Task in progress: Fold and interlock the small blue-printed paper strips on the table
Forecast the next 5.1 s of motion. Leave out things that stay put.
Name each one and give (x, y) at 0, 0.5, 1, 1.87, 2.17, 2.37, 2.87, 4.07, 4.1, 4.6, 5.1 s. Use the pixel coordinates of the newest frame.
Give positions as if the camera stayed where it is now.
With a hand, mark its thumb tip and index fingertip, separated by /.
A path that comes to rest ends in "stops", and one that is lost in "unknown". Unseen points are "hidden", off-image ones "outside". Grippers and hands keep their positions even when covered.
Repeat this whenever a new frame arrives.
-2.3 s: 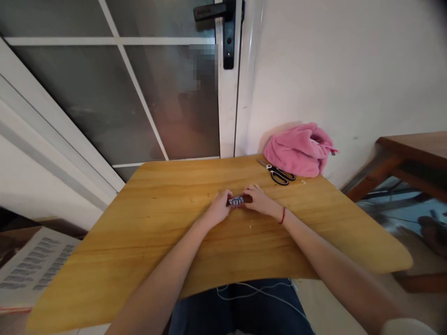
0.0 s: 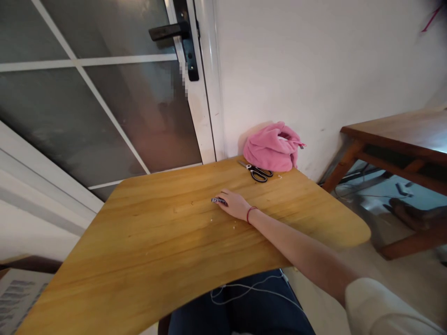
bundle of blue-printed paper strips: (219, 200) (219, 199) (224, 198) (206, 188) (208, 196) (202, 198) (202, 195) (205, 194) (204, 195) (207, 193) (203, 193)
right hand: (217, 203)/(215, 201) (219, 201)/(216, 201) (218, 202)/(220, 204) (197, 190)/(203, 202) (200, 190)/(203, 201) (198, 196)/(200, 198) (194, 204)/(198, 196) (198, 200)/(200, 193) (198, 201)/(199, 194) (201, 198)/(203, 195) (199, 198)/(200, 192)

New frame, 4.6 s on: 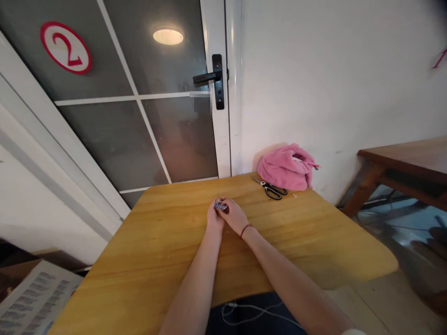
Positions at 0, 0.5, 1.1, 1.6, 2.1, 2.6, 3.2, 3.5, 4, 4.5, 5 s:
left hand: (216, 198)/(219, 200) (210, 202)/(209, 202) (214, 199)/(218, 198) (216, 198)/(216, 198) (216, 201)/(216, 201) (209, 201)/(210, 200) (214, 200)/(213, 197) (216, 199)/(218, 197) (217, 200)/(216, 193) (215, 200)/(213, 199) (212, 200)/(214, 198)
right hand: (219, 209)/(220, 206) (217, 209)/(218, 203) (218, 207)/(220, 201) (217, 209)/(220, 203) (218, 209)/(221, 205) (220, 203)/(221, 199) (219, 205)/(222, 200) (221, 203)/(223, 197) (216, 210)/(220, 202) stops

